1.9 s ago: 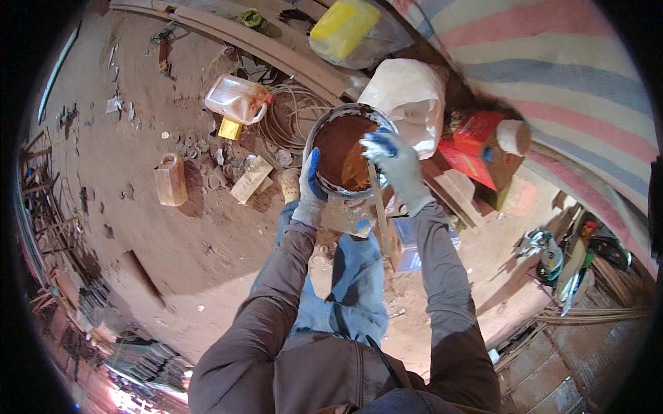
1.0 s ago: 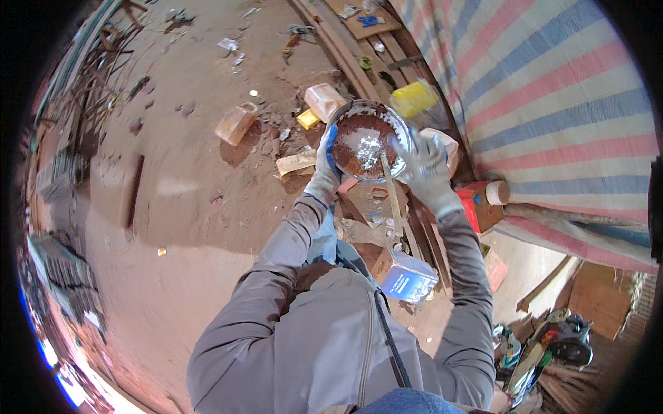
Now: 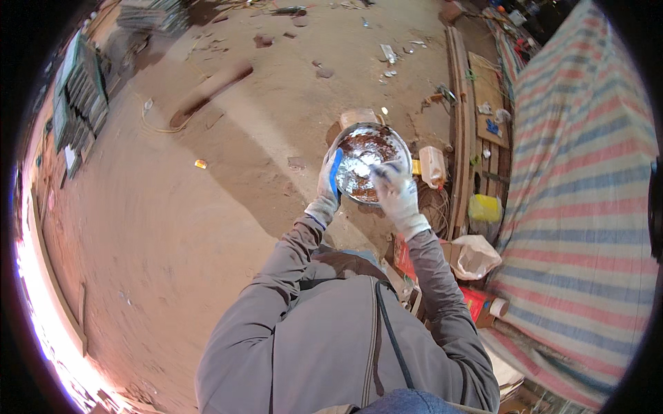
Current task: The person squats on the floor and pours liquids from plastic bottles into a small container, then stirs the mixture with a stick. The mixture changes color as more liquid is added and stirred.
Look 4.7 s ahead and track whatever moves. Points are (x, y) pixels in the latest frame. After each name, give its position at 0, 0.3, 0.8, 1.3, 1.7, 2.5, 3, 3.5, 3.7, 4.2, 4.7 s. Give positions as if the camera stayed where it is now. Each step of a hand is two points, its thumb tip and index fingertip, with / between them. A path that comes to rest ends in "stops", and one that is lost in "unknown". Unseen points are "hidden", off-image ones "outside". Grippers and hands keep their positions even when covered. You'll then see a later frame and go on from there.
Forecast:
small round mixing bucket: (371, 162) (342, 129) (346, 74) (311, 16) outside outside outside outside outside outside outside
wooden stirring stick: (381, 176) (358, 162) (359, 70) (346, 11) outside outside outside outside outside outside outside
left hand: (336, 152)/(343, 142) (305, 123)/(313, 116) (311, 68)/(317, 66) (280, 14)/(289, 16) outside outside outside outside outside outside outside
right hand: (375, 177)/(376, 168) (355, 155)/(355, 145) (356, 70)/(356, 67) (335, 14)/(335, 12) outside outside outside outside outside outside outside

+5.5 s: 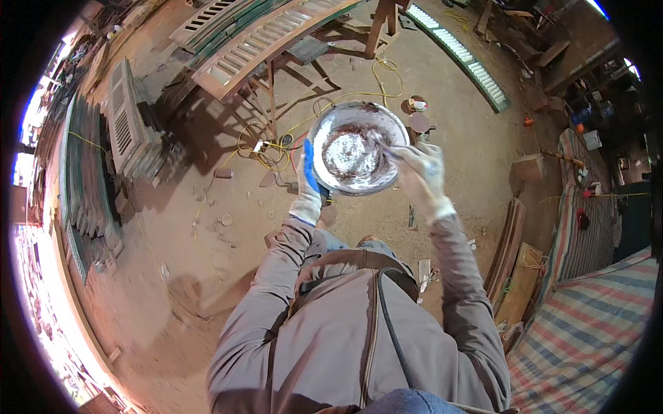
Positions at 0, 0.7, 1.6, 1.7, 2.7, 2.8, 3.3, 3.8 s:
small round mixing bucket: (358, 148) (363, 152) (371, 148) (359, 154) (355, 149) (344, 142) (351, 144) (322, 132)
wooden stirring stick: (396, 155) (387, 178) (381, 149) (380, 138) (406, 123) (394, 153) (398, 147) (358, 157)
left hand: (302, 143)/(320, 134) (308, 139)/(325, 132) (311, 135)/(320, 126) (310, 133)/(322, 124) (304, 135)/(320, 127) (295, 134)/(312, 125) (305, 132)/(322, 124) (281, 123)/(298, 116)
right hand: (391, 163)/(389, 158) (379, 172)/(377, 164) (376, 143)/(369, 137) (380, 140)/(373, 135) (388, 128)/(383, 128) (388, 156)/(383, 151) (394, 158)/(391, 156) (359, 151)/(355, 145)

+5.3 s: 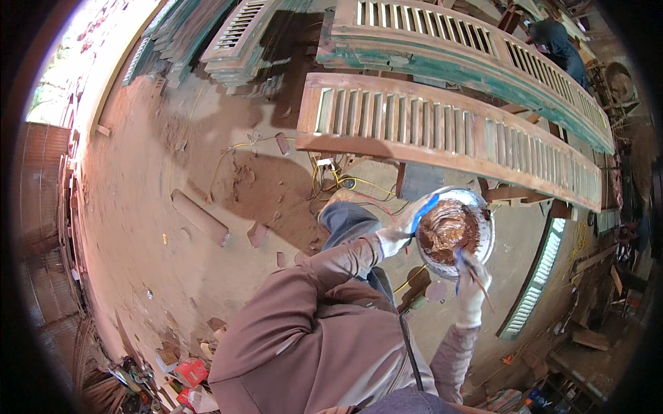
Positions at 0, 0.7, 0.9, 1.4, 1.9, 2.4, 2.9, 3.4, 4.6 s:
small round mixing bucket: (454, 232) (459, 171) (482, 196) (520, 229) (537, 231) (568, 207) (571, 194) (578, 190) (578, 184)
wooden stirring stick: (472, 273) (474, 206) (503, 208) (544, 284) (553, 266) (586, 220) (586, 216) (603, 230) (605, 234)
left hand: (434, 197)/(447, 191) (438, 133)/(450, 138) (463, 153)/(470, 157) (516, 194)/(518, 194) (539, 199)/(539, 200) (563, 171)/(562, 173) (569, 163)/(568, 165) (575, 164)/(573, 162) (576, 163)/(574, 161)
right hand: (467, 260)/(469, 255) (480, 208)/(477, 201) (500, 217)/(500, 209) (535, 278)/(536, 271) (555, 264)/(557, 257) (583, 233)/(585, 225) (586, 219)/(587, 212) (600, 228)/(602, 222) (603, 232)/(605, 226)

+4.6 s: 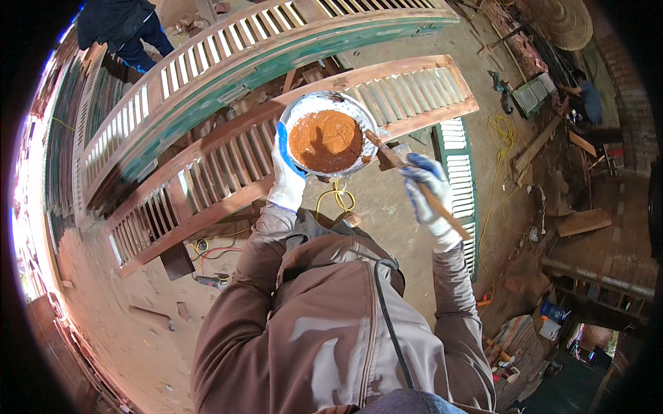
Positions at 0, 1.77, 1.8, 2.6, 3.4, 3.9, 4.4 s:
small round mixing bucket: (327, 136) (321, 113) (321, 113) (321, 113) (317, 117) (319, 112) (319, 112)
wooden stirring stick: (417, 184) (445, 114) (444, 113) (430, 120) hidden hidden hidden
left hand: (276, 126)/(294, 115) (419, 128)/(420, 101) (419, 128)/(421, 103) (426, 133)/(421, 129) (285, 98)/(278, 97) (279, 154)/(252, 161) (366, 128)/(344, 126)
right hand: (408, 184)/(406, 172) (429, 113)/(425, 110) (430, 114)/(425, 112) (435, 115)/(436, 109) (478, 212)/(487, 213) (411, 8)/outside outside

